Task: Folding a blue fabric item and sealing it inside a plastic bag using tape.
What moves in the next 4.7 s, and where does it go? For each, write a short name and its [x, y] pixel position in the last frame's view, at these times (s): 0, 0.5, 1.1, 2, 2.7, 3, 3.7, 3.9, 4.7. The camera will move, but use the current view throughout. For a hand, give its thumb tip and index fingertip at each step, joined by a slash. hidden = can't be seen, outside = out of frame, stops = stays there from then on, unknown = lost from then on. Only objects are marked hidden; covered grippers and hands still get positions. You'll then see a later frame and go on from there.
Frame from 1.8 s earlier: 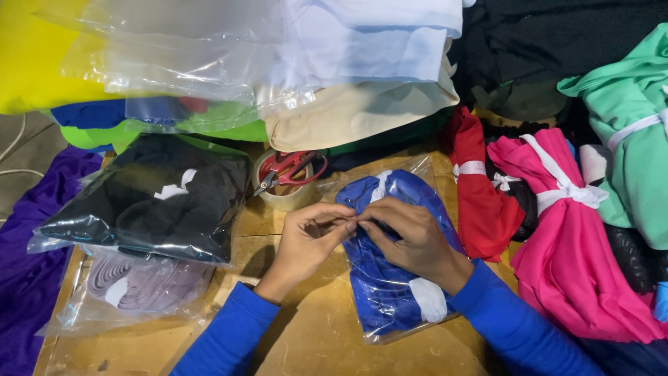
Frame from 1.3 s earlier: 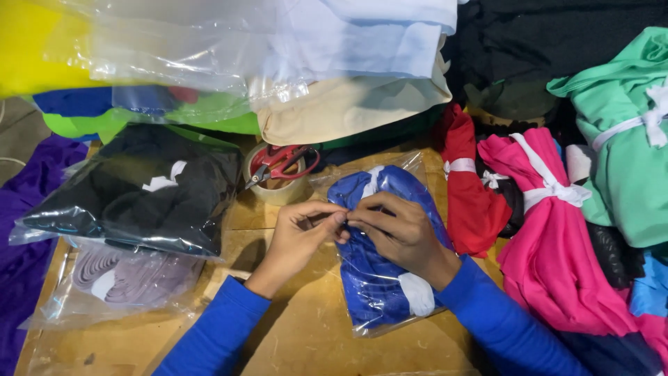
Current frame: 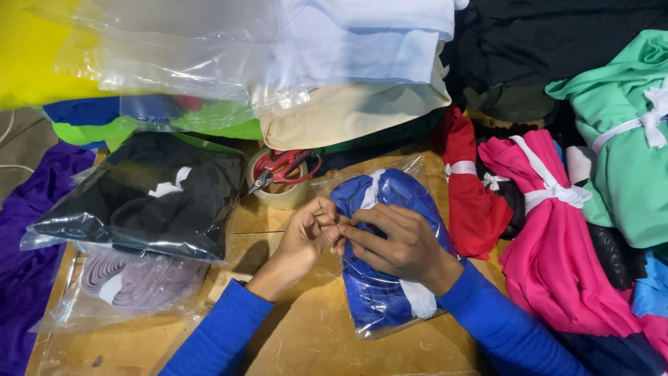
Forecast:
left hand: [342, 228]/[335, 220] [348, 234]/[340, 215] [348, 234]/[337, 215] [336, 212]/[342, 218] [336, 213]/[344, 218] stops
right hand: [351, 233]/[341, 232] [348, 234]/[344, 230] [351, 229]/[348, 231] [370, 209]/[349, 210] [347, 231]/[344, 229] [349, 226]/[347, 222] [349, 227]/[354, 226] [349, 223]/[352, 225] [351, 227]/[360, 229]

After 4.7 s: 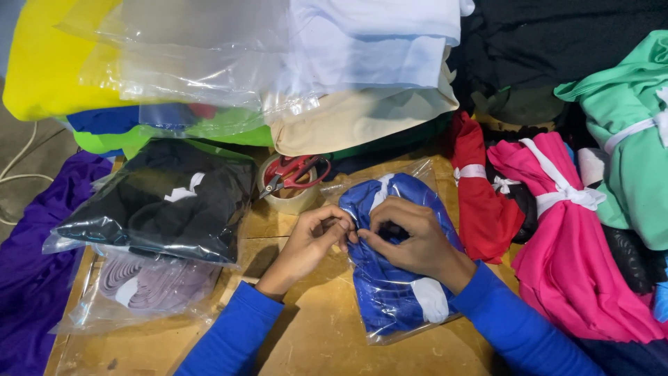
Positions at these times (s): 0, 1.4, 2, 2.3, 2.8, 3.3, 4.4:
blue fabric in clear plastic bag: [399, 257] [399, 257] [399, 257] [399, 257] [399, 257] [401, 235] [383, 218]
red-handled scissors: [291, 174] [296, 173] [315, 188] [339, 203] [397, 170] [438, 165] [443, 165]
left hand: [348, 220]/[354, 226] [304, 215]/[297, 173] [303, 214]/[300, 178] [318, 205]/[328, 196] [380, 270]/[382, 258] [389, 311]/[429, 302] [347, 242]/[379, 237]
right hand: [360, 230]/[370, 232] [379, 207]/[366, 202] [397, 199]/[379, 193] [375, 222]/[371, 182] [426, 185]/[406, 158] [455, 200]/[421, 160] [385, 245]/[376, 222]

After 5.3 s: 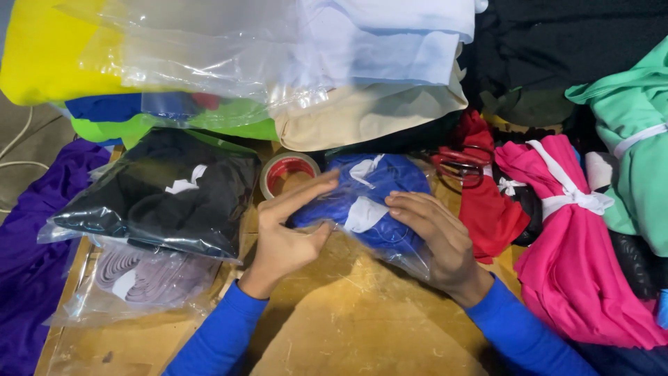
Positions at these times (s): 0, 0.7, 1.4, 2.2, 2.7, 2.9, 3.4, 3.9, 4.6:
blue fabric in clear plastic bag: [371, 206] [382, 258] [374, 256] [382, 216] [379, 226] [379, 227] [375, 231] [379, 237] [385, 246]
roll of clear tape: [290, 178] [290, 178] [290, 178] [290, 178] [290, 178] [290, 178] [290, 178] [291, 183] [382, 221]
left hand: [331, 217]/[341, 184] [343, 208]/[345, 204] [346, 201]/[345, 202] [366, 267]/[358, 245] [353, 278]/[347, 271] [324, 276]/[349, 278] [309, 222]/[323, 176] [318, 205]/[305, 199] [345, 244]/[355, 231]
right hand: [376, 253]/[389, 210] [416, 199]/[399, 191] [398, 199]/[391, 187] [426, 232]/[430, 222] [444, 281]/[418, 255] [430, 309]/[426, 272] [372, 273]/[362, 226] [381, 266]/[371, 238] [389, 244]/[408, 181]

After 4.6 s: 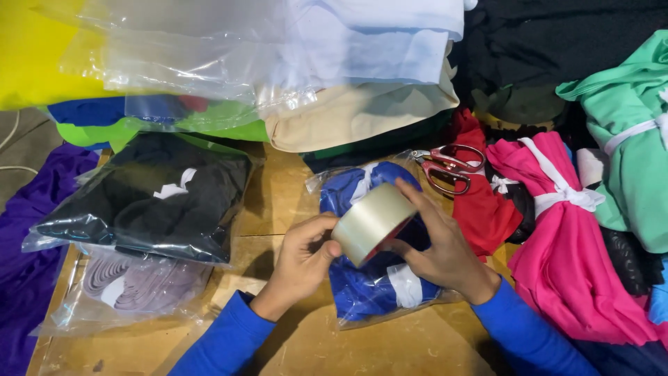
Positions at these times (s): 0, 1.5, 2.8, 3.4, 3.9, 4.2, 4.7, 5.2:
left hand: [339, 246]/[349, 233] [361, 257]/[359, 228] [373, 264]/[381, 242] [375, 264]/[384, 243] [375, 262]/[383, 241] [375, 265]/[379, 240] [375, 263]/[378, 239] [371, 260]/[374, 239]
right hand: [383, 246]/[401, 182] [381, 261]/[388, 192] [388, 253]/[375, 232] [387, 251]/[380, 239] [404, 236]/[377, 235] [382, 255]/[375, 234] [388, 249]/[374, 233] [381, 250]/[369, 229]

